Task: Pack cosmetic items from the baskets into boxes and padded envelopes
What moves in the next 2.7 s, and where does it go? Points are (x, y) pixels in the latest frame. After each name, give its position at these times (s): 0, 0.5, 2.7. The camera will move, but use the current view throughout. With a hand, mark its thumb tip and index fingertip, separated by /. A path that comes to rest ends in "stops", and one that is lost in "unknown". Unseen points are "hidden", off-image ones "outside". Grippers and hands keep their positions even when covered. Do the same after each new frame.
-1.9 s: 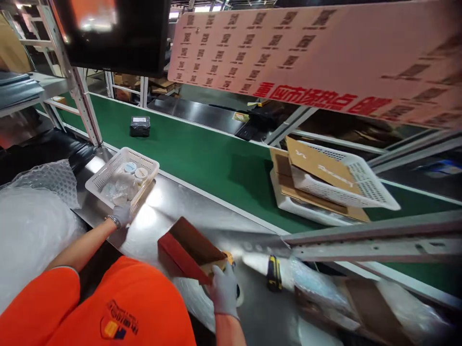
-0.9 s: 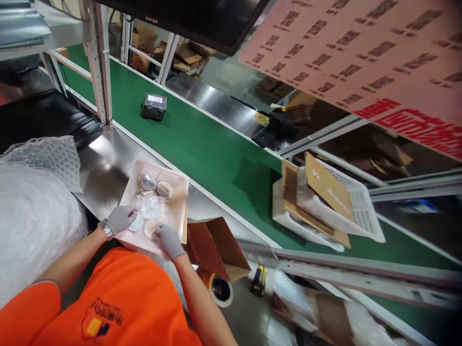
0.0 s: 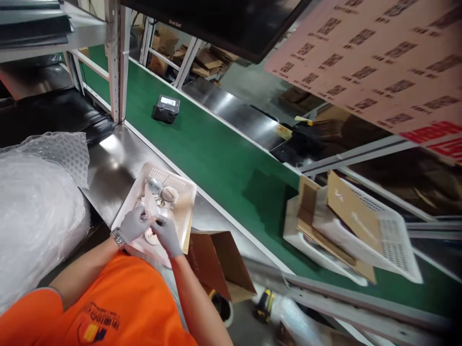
round pink cosmetic compact: (152, 235) (152, 235) (200, 258)
clear plastic bag: (149, 207) (144, 200) (239, 293)
left hand: (147, 218)/(145, 220) (124, 204)/(126, 207) (175, 224)/(177, 229)
right hand: (148, 220)/(150, 226) (162, 212)/(160, 215) (198, 257)/(191, 244)

